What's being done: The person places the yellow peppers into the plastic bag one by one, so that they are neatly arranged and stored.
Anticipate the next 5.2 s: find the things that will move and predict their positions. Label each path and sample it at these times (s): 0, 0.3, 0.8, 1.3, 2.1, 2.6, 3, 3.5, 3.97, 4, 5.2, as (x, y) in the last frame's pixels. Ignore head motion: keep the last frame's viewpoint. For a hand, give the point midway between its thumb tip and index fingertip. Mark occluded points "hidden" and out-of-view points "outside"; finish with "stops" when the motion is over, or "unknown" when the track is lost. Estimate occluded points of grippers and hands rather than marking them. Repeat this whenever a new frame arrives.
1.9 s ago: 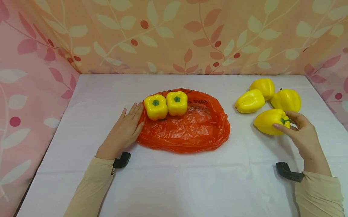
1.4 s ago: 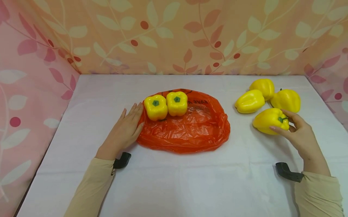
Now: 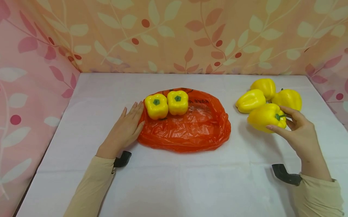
yellow bell pepper: (266, 118) (264, 115) (245, 108) (233, 106) (209, 107) (201, 106) (201, 104) (201, 101) stops
right hand: (277, 114) (274, 113) (251, 106) (238, 105) (210, 105) (201, 103) (200, 102) (199, 100) (199, 99) (199, 99) (203, 97)

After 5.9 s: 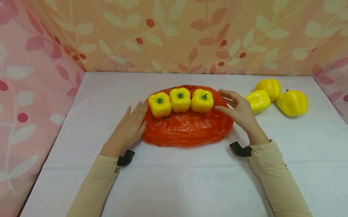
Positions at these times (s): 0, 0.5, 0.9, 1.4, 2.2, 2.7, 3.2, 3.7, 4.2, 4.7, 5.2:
yellow bell pepper: (257, 101) (257, 101) (257, 101) (257, 101) (257, 101) (256, 102) (256, 102) (254, 101) (249, 103) stops
right hand: (217, 98) (236, 98) (254, 97) (271, 95) (273, 100) (264, 102) (264, 103) (262, 101) (255, 101) stops

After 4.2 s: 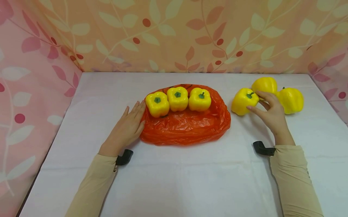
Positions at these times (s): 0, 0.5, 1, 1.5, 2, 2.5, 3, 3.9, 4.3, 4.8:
yellow bell pepper: (245, 101) (244, 102) (245, 103) (248, 99) (247, 97) (241, 97) (234, 100) (200, 107) (185, 114) (169, 119)
right hand: (252, 99) (249, 99) (250, 99) (253, 96) (253, 95) (247, 96) (239, 100) (205, 108) (189, 114) (171, 119)

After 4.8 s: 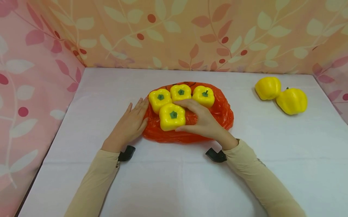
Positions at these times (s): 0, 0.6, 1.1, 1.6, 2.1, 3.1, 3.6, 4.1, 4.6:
yellow bell pepper: (172, 117) (165, 120) (162, 120) stops
right hand: (175, 117) (166, 119) (164, 120) (163, 119) (164, 119) (177, 115) (195, 109) (213, 101) (240, 90)

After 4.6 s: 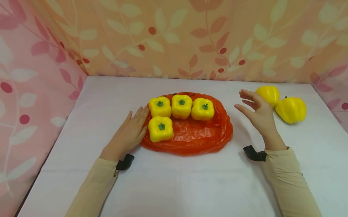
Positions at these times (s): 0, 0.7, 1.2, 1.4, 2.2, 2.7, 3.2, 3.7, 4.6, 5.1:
yellow bell pepper: (269, 95) (269, 95) (269, 95) (269, 95) (267, 97) (266, 98) (253, 103) (250, 103) (247, 102) (251, 109)
right hand: (238, 98) (269, 93) (275, 91) (275, 85) (272, 84) (268, 88) (253, 94) (249, 92) (248, 93) (253, 100)

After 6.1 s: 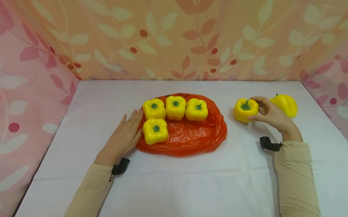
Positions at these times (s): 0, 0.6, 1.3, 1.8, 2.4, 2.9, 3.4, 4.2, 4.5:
yellow bell pepper: (246, 110) (248, 112) (248, 112) (249, 112) (248, 110) (246, 109) (241, 111) (228, 118) (220, 121)
right hand: (251, 108) (249, 109) (247, 110) (247, 109) (247, 107) (244, 108) (239, 110) (225, 118) (217, 122)

